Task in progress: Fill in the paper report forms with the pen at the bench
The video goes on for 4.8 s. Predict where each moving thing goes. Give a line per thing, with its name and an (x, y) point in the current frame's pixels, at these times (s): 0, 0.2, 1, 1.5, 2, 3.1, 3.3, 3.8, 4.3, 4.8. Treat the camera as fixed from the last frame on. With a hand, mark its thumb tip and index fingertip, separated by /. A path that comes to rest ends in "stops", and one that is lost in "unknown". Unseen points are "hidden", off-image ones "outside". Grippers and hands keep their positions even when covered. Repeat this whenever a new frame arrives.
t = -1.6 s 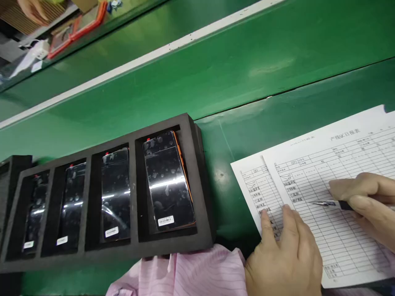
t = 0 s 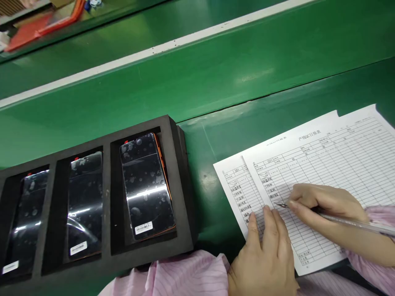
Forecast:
left hand: (292, 247)/(280, 218) (295, 249)/(283, 222) (294, 248)/(282, 218) (290, 253)/(281, 218) (293, 253)/(283, 219) (294, 252)/(283, 217) (293, 251)/(282, 217) (293, 252)/(284, 218) (283, 256)/(277, 222) (287, 258)/(278, 221)
right hand: (287, 199)/(310, 218) (286, 196)/(305, 217) (287, 196)/(304, 215) (281, 206)/(286, 221) (278, 207)/(281, 221) (277, 208)/(276, 214) (278, 208)/(275, 213) (277, 209)/(278, 214) stops

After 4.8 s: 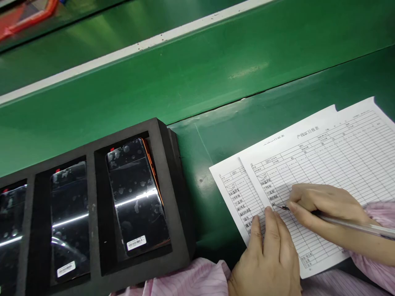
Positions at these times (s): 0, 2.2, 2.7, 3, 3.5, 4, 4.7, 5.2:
clear ballpoint pen with black grip: (335, 220) hidden (343, 216) (341, 216) (340, 215) stops
left hand: (289, 261)/(278, 223) (293, 253)/(280, 222) (301, 270)/(286, 231) (306, 269)/(285, 231) (305, 265)/(285, 230) (306, 266)/(284, 230) (305, 264)/(282, 229) (307, 267)/(285, 231)

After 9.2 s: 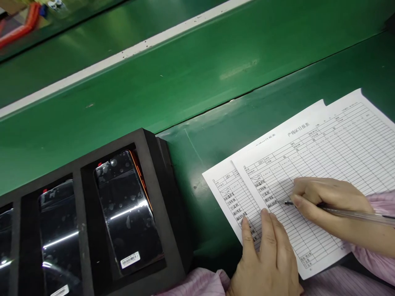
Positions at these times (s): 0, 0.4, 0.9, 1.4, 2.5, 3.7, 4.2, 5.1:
clear ballpoint pen with black grip: (337, 212) (336, 213) (339, 211) (340, 211) (338, 212) (343, 224) (332, 233) (342, 234)
left hand: (305, 266)/(286, 231) (305, 267)/(282, 230) (305, 264)/(281, 230) (300, 264)/(279, 228) (295, 264)/(281, 229) (298, 256)/(284, 227) (298, 271)/(283, 232) (305, 272)/(287, 242)
right hand: (291, 193)/(321, 213) (291, 192)/(321, 212) (292, 192)/(323, 212) (280, 206)/(304, 215) (281, 206)/(309, 216) (323, 209)/(330, 222) (313, 225)/(301, 216) (286, 211)/(315, 234)

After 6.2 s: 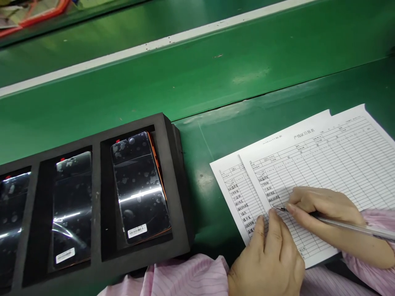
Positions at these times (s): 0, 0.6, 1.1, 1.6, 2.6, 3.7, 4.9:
right hand: (290, 202)/(311, 224) (291, 201)/(316, 223) (288, 201)/(311, 222) (290, 201)/(314, 222) (291, 196)/(317, 219) (295, 198)/(320, 219) (293, 196)/(318, 217)

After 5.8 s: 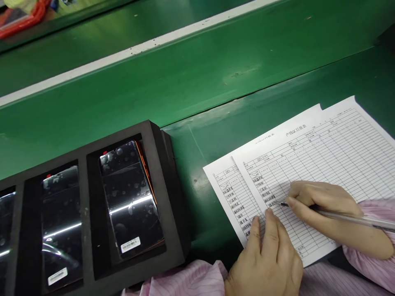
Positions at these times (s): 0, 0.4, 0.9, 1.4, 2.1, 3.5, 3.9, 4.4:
clear ballpoint pen with black grip: (333, 215) (335, 217) (333, 215) (335, 214) (336, 214) (327, 213) (345, 222) (344, 233)
left hand: (295, 255)/(281, 236) (295, 255)/(282, 236) (295, 256)/(282, 237) (297, 254)/(283, 236) (296, 254)/(282, 236) (297, 272)/(284, 230) (299, 275)/(286, 236) (300, 269)/(287, 238)
right hand: (289, 195)/(315, 216) (289, 195)/(316, 216) (289, 195)/(315, 214) (288, 195)/(313, 214) (290, 195)/(317, 214) (303, 210)/(303, 201) (305, 215)/(304, 208) (287, 213)/(317, 235)

